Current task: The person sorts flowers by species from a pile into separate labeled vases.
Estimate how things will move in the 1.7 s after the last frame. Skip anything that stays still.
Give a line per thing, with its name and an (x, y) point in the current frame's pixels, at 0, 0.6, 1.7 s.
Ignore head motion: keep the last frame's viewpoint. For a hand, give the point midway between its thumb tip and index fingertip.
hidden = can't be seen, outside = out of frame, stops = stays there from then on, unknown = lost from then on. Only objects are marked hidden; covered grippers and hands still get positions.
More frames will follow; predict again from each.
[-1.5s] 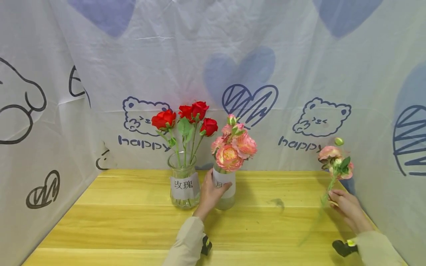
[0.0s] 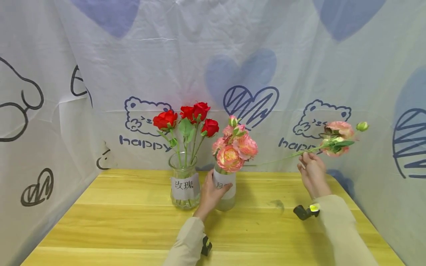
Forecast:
pink flower stem with green bud: (329, 145) (323, 134) hidden
right hand: (299, 151) (291, 140) unknown

